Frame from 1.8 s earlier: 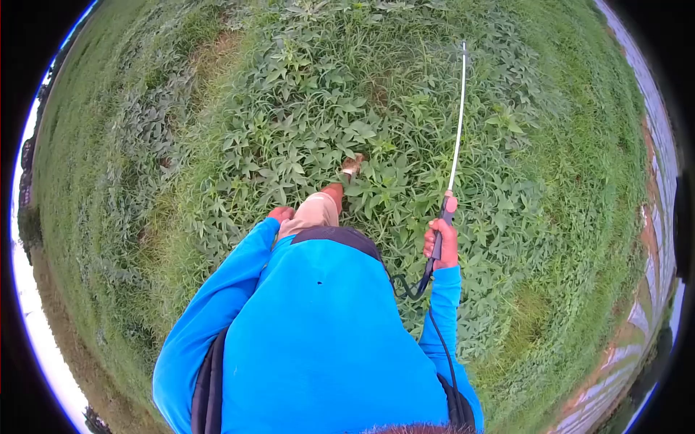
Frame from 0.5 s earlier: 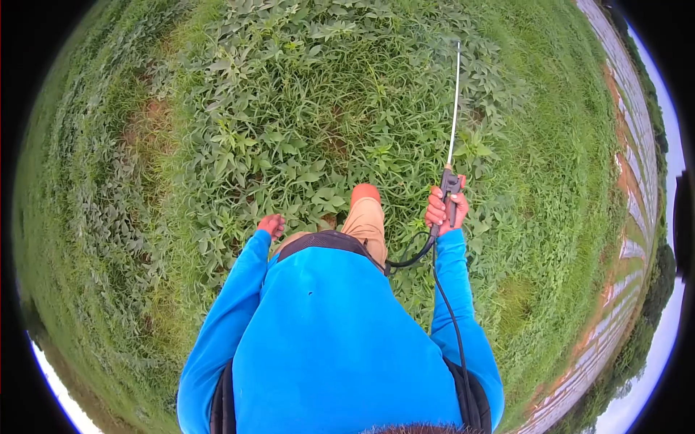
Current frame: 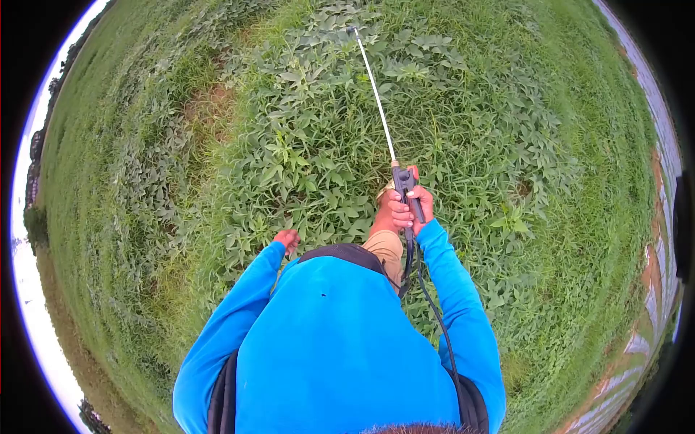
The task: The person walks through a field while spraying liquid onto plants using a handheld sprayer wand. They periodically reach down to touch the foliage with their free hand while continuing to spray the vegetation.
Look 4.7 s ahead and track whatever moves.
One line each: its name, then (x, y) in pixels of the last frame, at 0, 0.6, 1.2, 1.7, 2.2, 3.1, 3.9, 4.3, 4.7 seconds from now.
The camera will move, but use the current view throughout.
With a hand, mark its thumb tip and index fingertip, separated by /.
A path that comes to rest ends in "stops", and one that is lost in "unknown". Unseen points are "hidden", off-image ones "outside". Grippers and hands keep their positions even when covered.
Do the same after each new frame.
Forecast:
sprayer wand with metal lance and black handle: (387, 130) (332, 94) (391, 107) (403, 96) (414, 85) (424, 86) (408, 87) (363, 43) (432, 81)
left hand: (296, 231)/(297, 239) (260, 111)/(278, 113) (292, 86)/(302, 89) (311, 84)/(318, 87) (332, 70)/(343, 72) (342, 76)/(348, 80) (307, 65)/(334, 73) (351, 106)/(348, 119) (362, 86)/(362, 98)
right hand: (412, 194)/(403, 199) (429, 155)/(430, 151) (493, 152)/(495, 144) (511, 135)/(518, 124) (530, 116)/(532, 106) (535, 118)/(541, 108) (505, 100)/(513, 93) (451, 74)/(459, 72) (504, 155)/(510, 154)

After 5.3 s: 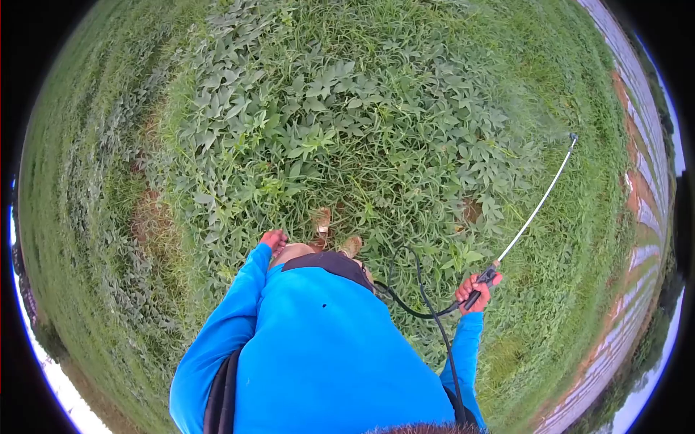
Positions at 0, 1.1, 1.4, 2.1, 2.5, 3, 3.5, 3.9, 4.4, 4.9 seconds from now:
sprayer wand with metal lance and black handle: (527, 224) (390, 113) (291, 96) (193, 76) (319, 12) (472, 13) outside outside outside outside
left hand: (281, 228)/(286, 238) (274, 231)/(278, 239) (270, 230)/(274, 238) (256, 208)/(262, 216) (265, 205)/(269, 214) (282, 146)/(285, 157) (286, 97)/(288, 107) (277, 118)/(276, 123) (278, 95)/(282, 104) (283, 72)/(287, 82)
right hand: (478, 284)/(475, 282) (395, 200)/(386, 202) (325, 179)/(322, 182) (212, 121)/(223, 125) (307, 51)/(313, 63) (444, 31)/(443, 41) (449, 18)/(447, 25) outside/(387, 5) outside outside

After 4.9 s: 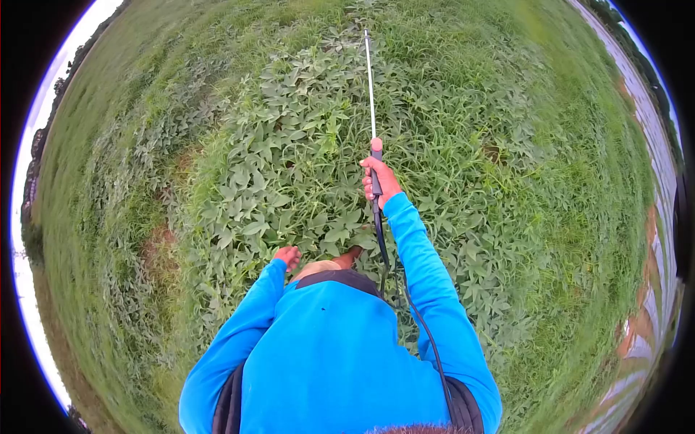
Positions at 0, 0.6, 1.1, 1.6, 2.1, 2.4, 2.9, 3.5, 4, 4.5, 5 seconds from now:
sprayer wand with metal lance and black handle: (372, 119) (520, 198) (544, 189) (460, 78) (368, 32) (359, 20) (424, 27) (513, 75) (535, 67) (481, 20) outside
left hand: (297, 246)/(299, 255) (303, 258)/(304, 266) (325, 227)/(322, 233) (332, 177)/(334, 186) (317, 190)/(319, 199) (316, 179)/(317, 189) (350, 116)/(349, 126) (373, 128)/(372, 137) (363, 104)/(364, 111) (360, 76)/(360, 85) (366, 78)/(366, 87)
right hand: (363, 164)/(370, 173) (492, 221)/(490, 229) (518, 205)/(513, 214) (461, 115)/(457, 121) (394, 69)/(388, 77) (385, 58)/(381, 65) (418, 53)/(419, 61) (489, 90)/(488, 97) (516, 77)/(516, 83) (482, 38)/(480, 40) (441, 10)/(441, 14)

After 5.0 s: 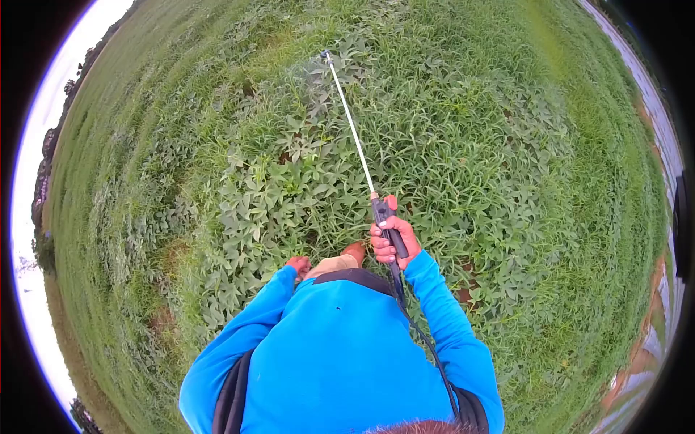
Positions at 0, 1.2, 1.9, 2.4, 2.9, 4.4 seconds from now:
sprayer wand with metal lance and black handle: (362, 156) (447, 142) (564, 144) (535, 91) (464, 58) (498, 22)
left hand: (307, 258)/(309, 266) (324, 250)/(324, 258) (346, 192)/(345, 202) (339, 155)/(340, 165) (343, 158)/(344, 167) (377, 64)/(373, 71)
right hand: (385, 225)/(383, 234) (433, 195)/(433, 206) (539, 167)/(537, 177) (530, 124)/(522, 127) (478, 90)/(471, 96) (494, 38)/(495, 42)

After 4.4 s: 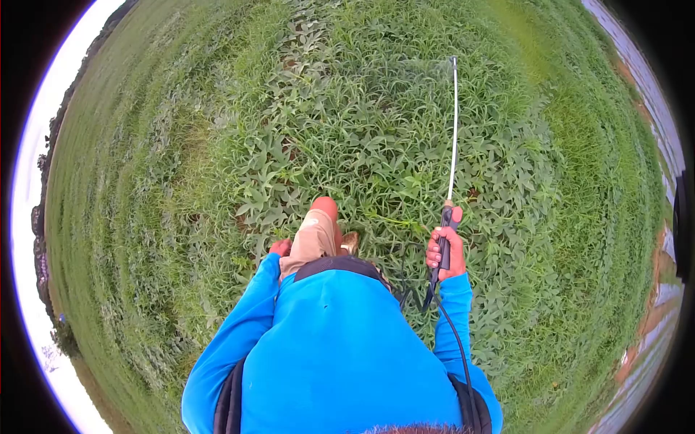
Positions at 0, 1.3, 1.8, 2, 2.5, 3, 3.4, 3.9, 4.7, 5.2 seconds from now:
sprayer wand with metal lance and black handle: (453, 167) (508, 133) (404, 102) (348, 76) (274, 44) (345, 18) (423, 7) (495, 14) outside outside
left hand: (291, 242)/(290, 244) (312, 199)/(315, 209) (316, 204)/(318, 212) (314, 196)/(317, 206) (306, 149)/(310, 158) (308, 137)/(313, 146) (314, 139)/(318, 147) (331, 98)/(334, 106) (328, 51)/(329, 59) (336, 37)/(336, 46)
right hand: (439, 229)/(439, 238) (500, 184)/(492, 189) (427, 165)/(423, 173) (385, 127)/(383, 135) (305, 66)/(307, 71) (366, 44)/(371, 50) (434, 37)/(433, 43) (485, 32)/(486, 38) (456, 0)/(454, 2) outside

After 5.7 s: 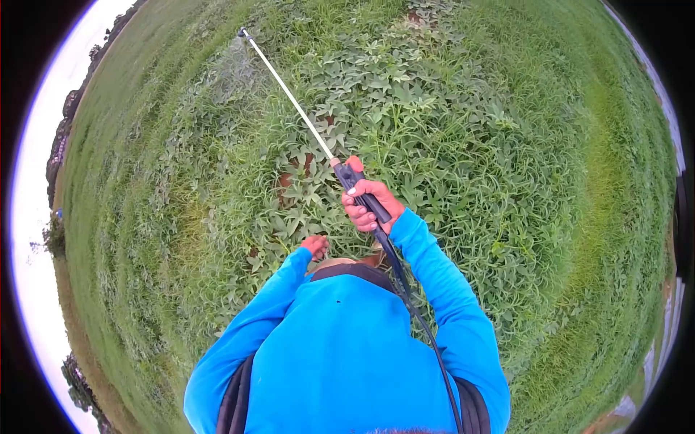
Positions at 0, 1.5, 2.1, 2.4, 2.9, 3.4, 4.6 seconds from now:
sprayer wand with metal lance and black handle: (315, 132) (572, 318) (528, 153) (476, 85) (395, 18) (463, 5) (613, 117)
left hand: (325, 236)/(327, 245) (347, 271)/(345, 273) (363, 196)/(363, 206) (358, 183)/(357, 192) (347, 189)/(349, 199) (394, 110)/(393, 120) (448, 72)/(442, 78)
right hand: (355, 191)/(356, 201) (534, 337)/(526, 343) (526, 213)/(514, 217) (493, 146)/(485, 155) (424, 60)/(423, 68) (478, 38)/(481, 47) (597, 130)/(595, 135)

